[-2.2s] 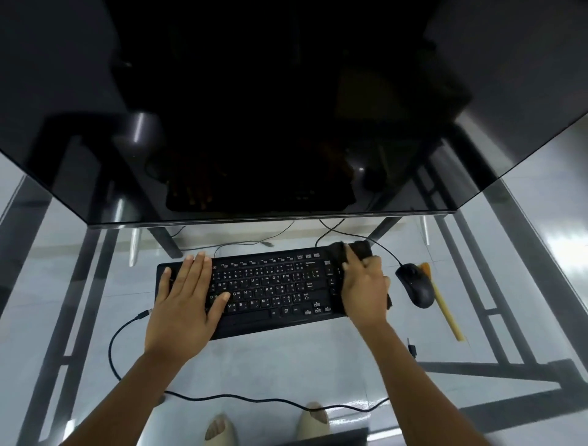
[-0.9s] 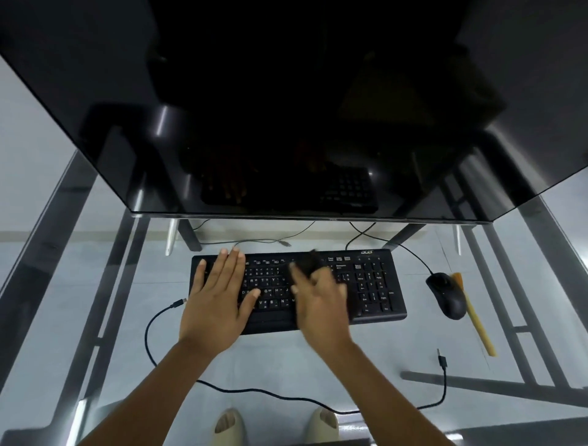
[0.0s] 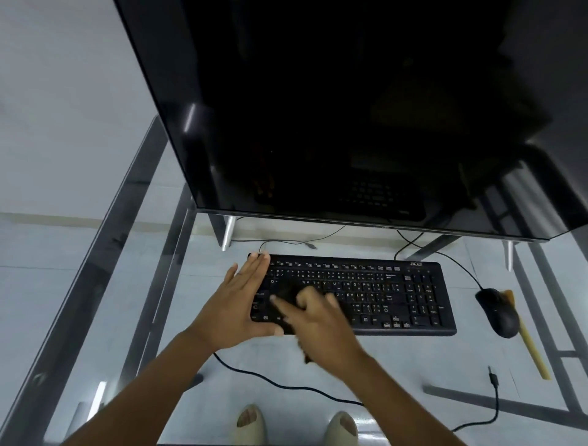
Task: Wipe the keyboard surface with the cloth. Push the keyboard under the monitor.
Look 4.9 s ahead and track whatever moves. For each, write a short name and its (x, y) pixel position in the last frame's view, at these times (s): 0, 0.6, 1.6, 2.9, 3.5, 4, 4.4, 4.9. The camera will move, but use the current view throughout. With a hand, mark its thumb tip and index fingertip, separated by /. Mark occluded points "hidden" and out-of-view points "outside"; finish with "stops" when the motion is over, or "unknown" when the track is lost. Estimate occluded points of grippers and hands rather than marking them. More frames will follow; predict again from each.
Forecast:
black cleaning cloth: (294, 296) (301, 262) (285, 283) (577, 336) (551, 326) (570, 336) stops
left hand: (288, 330)/(268, 253) (284, 332)/(266, 251) (279, 302)/(271, 260) (568, 313)/(560, 285) (571, 324)/(558, 293) (379, 286)/(358, 257) (277, 305)/(261, 282) (253, 309)/(249, 306)
right hand: (292, 312)/(273, 296) (300, 275)/(291, 257) (292, 295)/(285, 268) outside (577, 322)/(577, 304) (443, 294)/(444, 269) (424, 309)/(432, 286) (423, 308)/(432, 309)

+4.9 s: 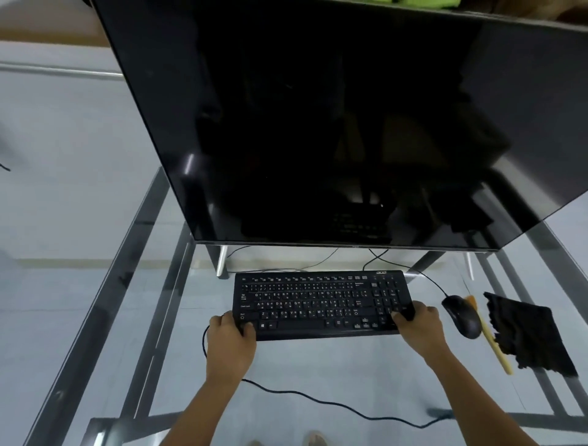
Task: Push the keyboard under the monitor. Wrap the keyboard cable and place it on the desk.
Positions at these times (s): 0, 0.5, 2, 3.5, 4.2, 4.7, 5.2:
black keyboard: (322, 304) (317, 274) (322, 270) stops
black wired mouse: (462, 316) (462, 316) (443, 293) (458, 271) stops
black USB cable: (312, 399) (312, 399) (312, 399) (312, 399) (320, 360) (395, 308) (411, 257)
left hand: (245, 323)/(241, 320) (260, 286)/(242, 283) (371, 288)/(352, 269) (221, 310)/(202, 299) (284, 263)/(290, 265) (399, 183)/(399, 228) (385, 4)/outside
right hand: (394, 314)/(403, 315) (373, 286)/(391, 285) (440, 311)/(447, 290) (340, 304)/(336, 281) (286, 282)/(277, 276) (417, 182)/(397, 199) (408, 186)/(387, 200)

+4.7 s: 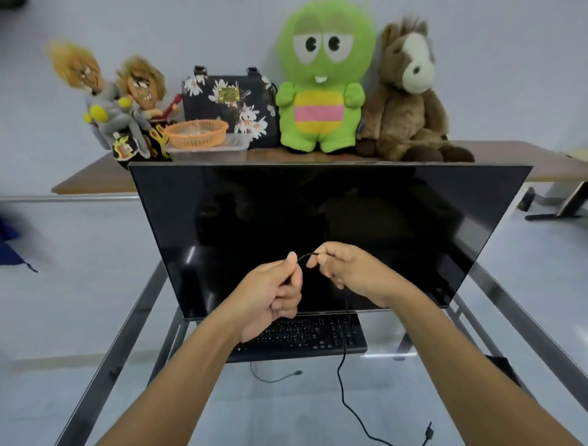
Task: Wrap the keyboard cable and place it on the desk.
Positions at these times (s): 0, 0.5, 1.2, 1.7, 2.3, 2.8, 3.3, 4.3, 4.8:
black USB cable: (343, 359) (345, 311) (289, 215) (273, 212) (273, 199) (302, 236) (299, 238) (325, 258) (324, 258)
left hand: (299, 257)/(299, 284) (270, 176)/(279, 175) (288, 206)/(312, 227) (260, 160)/(273, 171) (260, 174)/(292, 188) (290, 197)/(313, 256) (286, 194)/(291, 232) (317, 221)/(321, 239) (315, 217)/(316, 237)
right hand: (318, 256)/(307, 267) (311, 258)/(300, 269) (303, 196)/(293, 210) (293, 241)/(291, 251) (300, 213)/(286, 213) (291, 215)/(298, 212) (303, 221)/(301, 224) (329, 250)/(325, 232) (328, 242)/(318, 251)

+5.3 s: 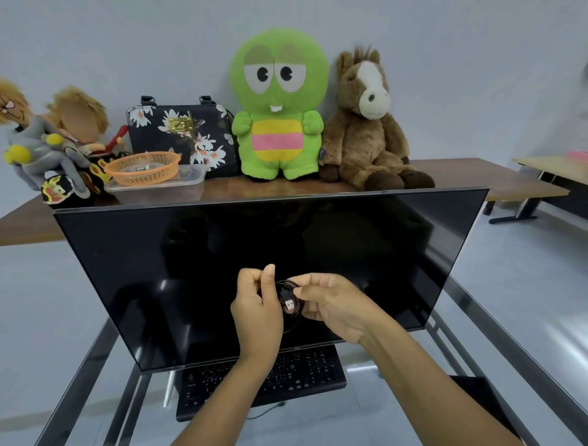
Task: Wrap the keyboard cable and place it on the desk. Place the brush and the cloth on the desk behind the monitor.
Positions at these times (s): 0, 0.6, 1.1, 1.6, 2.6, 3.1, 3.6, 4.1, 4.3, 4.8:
black cleaning cloth: (478, 395) (478, 395) (478, 395) (478, 395) (478, 395) (457, 395) (469, 401) outside outside (493, 175)
black USB cable: (288, 303) (314, 306) (371, 349) (366, 380) (363, 349) (363, 348) (363, 348) (363, 348) (363, 348) hidden
yellow-handled brush: hidden hidden (434, 424) (434, 424) (434, 424) (434, 424) (430, 417) (541, 291) (548, 187) (444, 170)
left hand: (269, 267)/(271, 284) (308, 288)/(312, 286) (357, 331)/(348, 315) (369, 420)/(360, 383) (364, 375)/(355, 345) (413, 379)/(399, 385) (438, 412)/(431, 419) (547, 285)/(536, 296) (557, 178)/(548, 192) (445, 163)/(439, 172)
right hand: (293, 291)/(281, 286) (311, 289)/(307, 278) (382, 345)/(379, 346) (379, 387)/(380, 372) (363, 368)/(360, 347) (460, 380)/(463, 365) (487, 406)/(491, 415) outside outside (497, 159)/(488, 162)

